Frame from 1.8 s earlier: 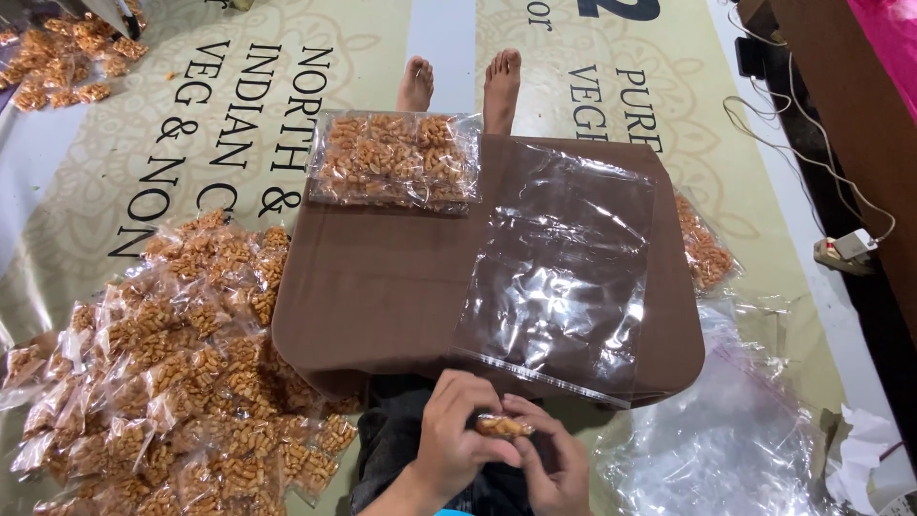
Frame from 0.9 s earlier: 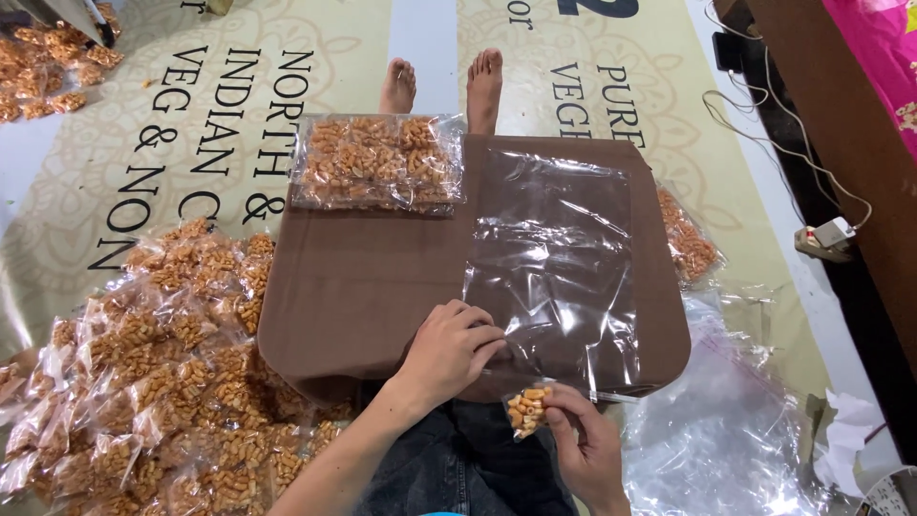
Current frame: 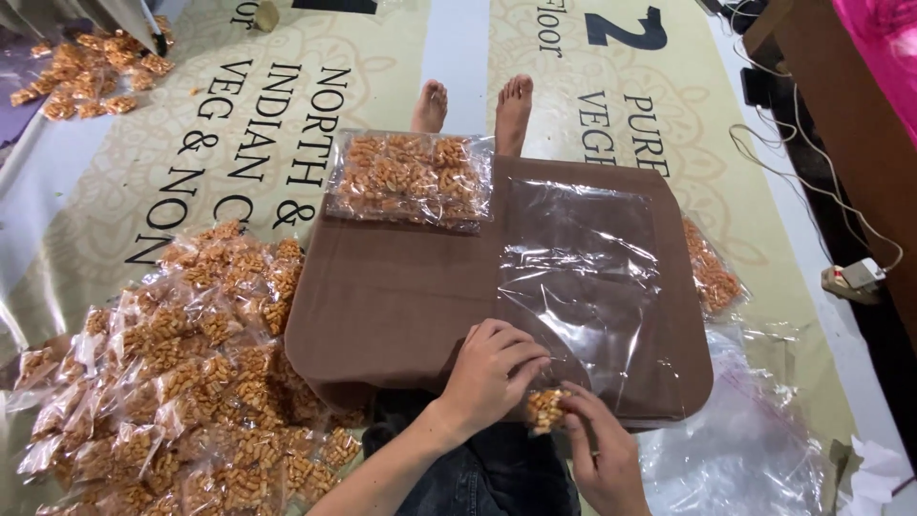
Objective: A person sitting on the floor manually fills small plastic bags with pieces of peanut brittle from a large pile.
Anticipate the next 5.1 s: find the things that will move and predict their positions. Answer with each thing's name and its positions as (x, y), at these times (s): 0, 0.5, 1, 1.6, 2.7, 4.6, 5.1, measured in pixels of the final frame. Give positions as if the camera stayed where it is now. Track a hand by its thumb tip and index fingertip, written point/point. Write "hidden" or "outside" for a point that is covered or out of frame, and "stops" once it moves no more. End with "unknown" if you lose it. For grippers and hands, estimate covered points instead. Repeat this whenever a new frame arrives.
large clear plastic bag: (585, 294) (580, 301) (575, 295) (583, 304) (586, 321) (573, 310) (573, 310)
small wrapped brittle packet: (545, 409) (559, 327) (560, 267) (542, 222) (528, 216) stops
left hand: (544, 365)/(546, 358) (553, 380)/(558, 372) (566, 376)/(568, 369) (592, 394)/(596, 389) (543, 249)/(529, 231) (197, 313)/(186, 307) (222, 304)/(218, 302)
right hand: (566, 420)/(562, 401) (562, 380)/(570, 328) (544, 312)/(574, 269) (540, 248)/(554, 216) (542, 258)/(541, 224) unknown

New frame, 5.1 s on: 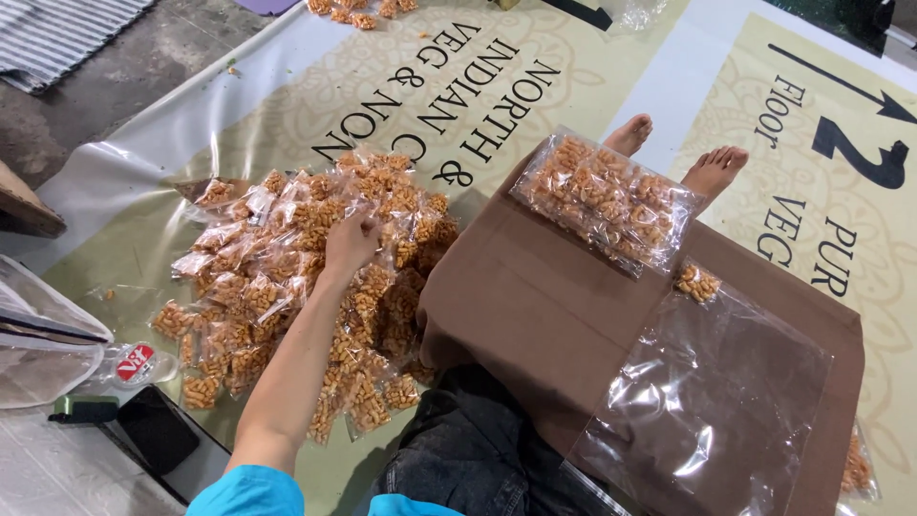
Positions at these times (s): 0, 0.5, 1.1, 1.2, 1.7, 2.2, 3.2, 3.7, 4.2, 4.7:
large clear plastic bag: (712, 406) (712, 406) (712, 406) (712, 406) (712, 406) (729, 428) (718, 427) (719, 429) (718, 429) (726, 431)
small wrapped brittle packet: (370, 219) (449, 300) (531, 424) (540, 429) outside outside outside outside outside outside
left hand: (384, 237)/(380, 233) (430, 282)/(436, 275) (562, 370)/(560, 373) (563, 383)/(566, 367) (615, 494)/(621, 465) outside/(676, 504) (644, 480)/(666, 477) (653, 485)/(672, 482) (679, 503)/(698, 489) (683, 506)/(695, 497)

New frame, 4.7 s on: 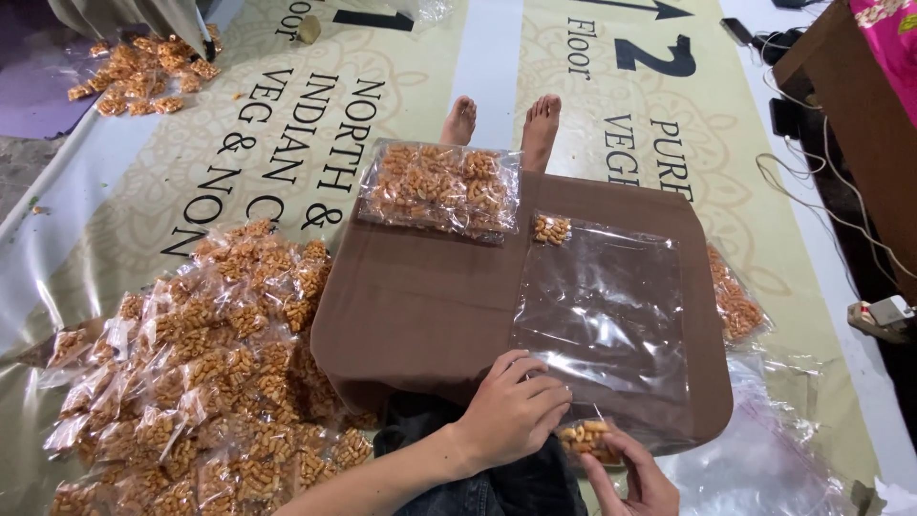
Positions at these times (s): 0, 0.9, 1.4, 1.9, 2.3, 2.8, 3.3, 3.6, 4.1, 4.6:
large clear plastic bag: (602, 327) (603, 324) (601, 322) (600, 320) (605, 318) (608, 312) (613, 313) (614, 313) (623, 311) (613, 306)
small wrapped brittle packet: (589, 439) (576, 461) (564, 470) (569, 415) (579, 375) (587, 336) (601, 324) (592, 294) (596, 277) (588, 257)
left hand: (563, 408)/(569, 397) (556, 404)/(571, 390) (555, 402)/(565, 383) (558, 406)/(576, 390) (573, 415)/(592, 401) (593, 411)/(604, 398) (600, 412)/(621, 397) (606, 416)/(628, 408) (615, 414)/(639, 399) (634, 393)/(650, 384)
right hand: (584, 468)/(603, 443) (579, 487)/(588, 454) (568, 493)/(578, 468) (581, 437)/(587, 411) (589, 425)/(596, 366) (584, 368)/(589, 337) (593, 355)/(614, 318) (582, 324)/(595, 287) (579, 311)/(603, 273) (569, 294)/(590, 259)

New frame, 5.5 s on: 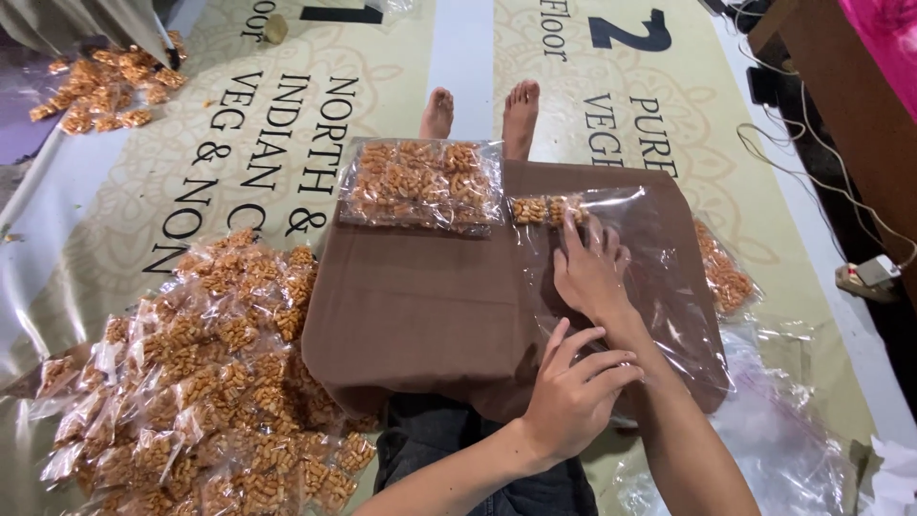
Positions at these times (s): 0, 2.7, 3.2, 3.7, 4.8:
large clear plastic bag: (613, 294) (577, 302) stops
small wrapped brittle packet: hidden hidden (188, 301) (231, 335) (529, 483)
left hand: (622, 381)/(637, 373) (237, 317)/(213, 308) (223, 314)/(179, 290) (226, 341)/(178, 311) (501, 477)/(522, 477)

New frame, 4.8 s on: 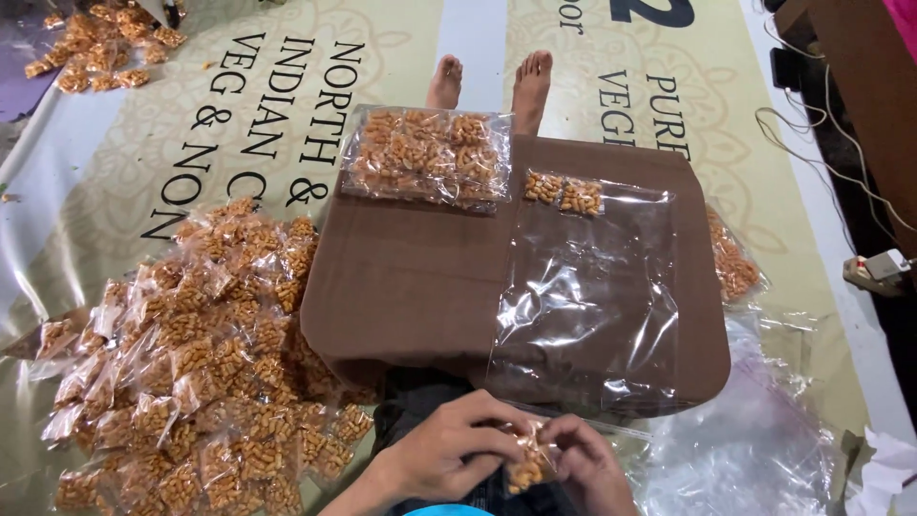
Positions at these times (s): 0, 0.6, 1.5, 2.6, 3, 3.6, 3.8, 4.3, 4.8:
large clear plastic bag: (587, 294) (596, 287) (604, 283) (620, 277) (620, 270) (624, 259) (619, 259) (611, 253) (624, 258)
small wrapped brittle packet: (526, 463) (632, 447) (604, 380) (625, 310) (621, 285) (641, 223) (643, 195) (627, 180) (626, 182)
left hand: (498, 457)/(519, 459) (539, 382)/(565, 361) (594, 368)/(601, 358) (633, 391)/(630, 344) (600, 372)/(630, 355) (648, 358)/(674, 344) (653, 356)/(681, 343) (646, 356)/(679, 342) (646, 343)/(675, 338)
right hand: (561, 457)/(548, 436) (645, 472)/(652, 437) (603, 412)/(602, 389) (620, 371)/(618, 320) (597, 345)/(613, 297) (599, 250)/(633, 220) (607, 225)/(639, 192) (613, 214)/(626, 176) (613, 218)/(648, 183)

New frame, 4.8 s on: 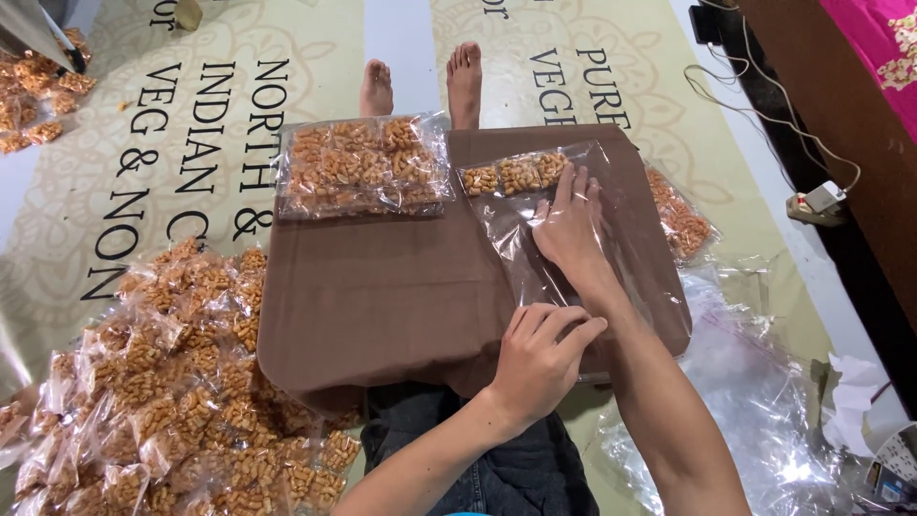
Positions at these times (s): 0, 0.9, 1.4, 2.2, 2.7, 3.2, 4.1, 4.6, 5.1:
large clear plastic bag: (562, 244) (541, 270) (541, 270) (541, 270) (541, 270) (541, 270) (549, 273) (557, 269) (556, 259)
small wrapped brittle packet: hidden hidden hidden (276, 408) (376, 419) (439, 438) (558, 420) (561, 318) (592, 207)
left hand: (580, 330)/(604, 321) (309, 402)/(310, 393) (194, 344)/(155, 339) (263, 416)/(232, 381) (387, 459)/(365, 399) (434, 467)/(426, 428) (512, 390)/(529, 350) (559, 379)/(589, 339) (595, 376)/(623, 329)

